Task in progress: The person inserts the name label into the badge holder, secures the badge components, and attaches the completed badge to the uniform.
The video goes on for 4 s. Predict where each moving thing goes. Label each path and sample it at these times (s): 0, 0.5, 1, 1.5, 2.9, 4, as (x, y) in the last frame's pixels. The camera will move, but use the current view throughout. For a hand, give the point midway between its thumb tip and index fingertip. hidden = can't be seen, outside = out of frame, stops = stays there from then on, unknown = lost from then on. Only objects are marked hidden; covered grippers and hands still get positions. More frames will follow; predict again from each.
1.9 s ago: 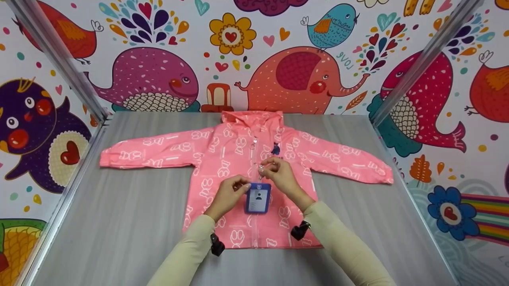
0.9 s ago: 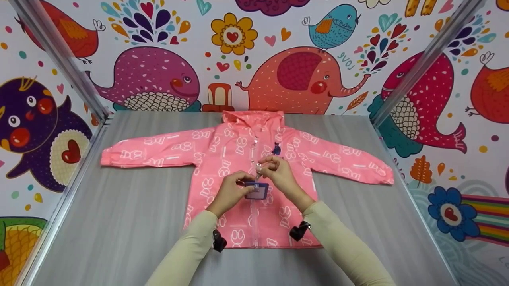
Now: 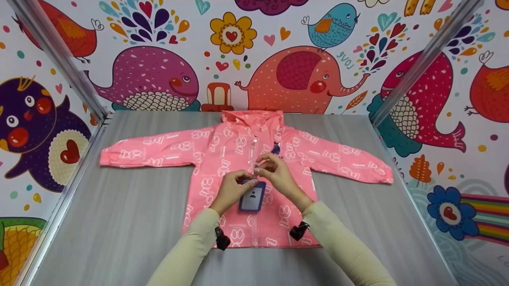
blue ID badge holder with clip: (252, 196) (250, 198) (255, 202) (258, 202) (269, 188) (275, 184)
left hand: (256, 184) (255, 185) (256, 186) (260, 186) (262, 171) (266, 163)
right hand: (256, 169) (255, 170) (255, 171) (255, 170) (272, 159) (277, 158)

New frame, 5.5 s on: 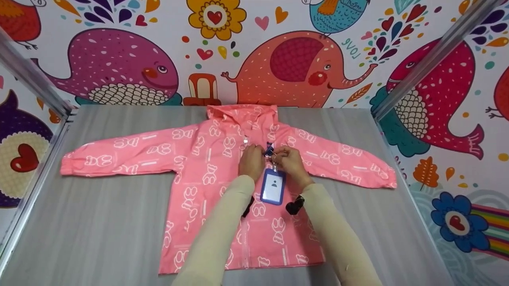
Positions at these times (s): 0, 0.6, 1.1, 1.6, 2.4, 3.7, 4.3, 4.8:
left hand: (262, 158) (263, 156) (265, 156) (265, 155) (265, 153) (253, 146) (253, 150) (256, 152)
right hand: (274, 159) (271, 159) (271, 160) (275, 159) (274, 157) (265, 160) stops

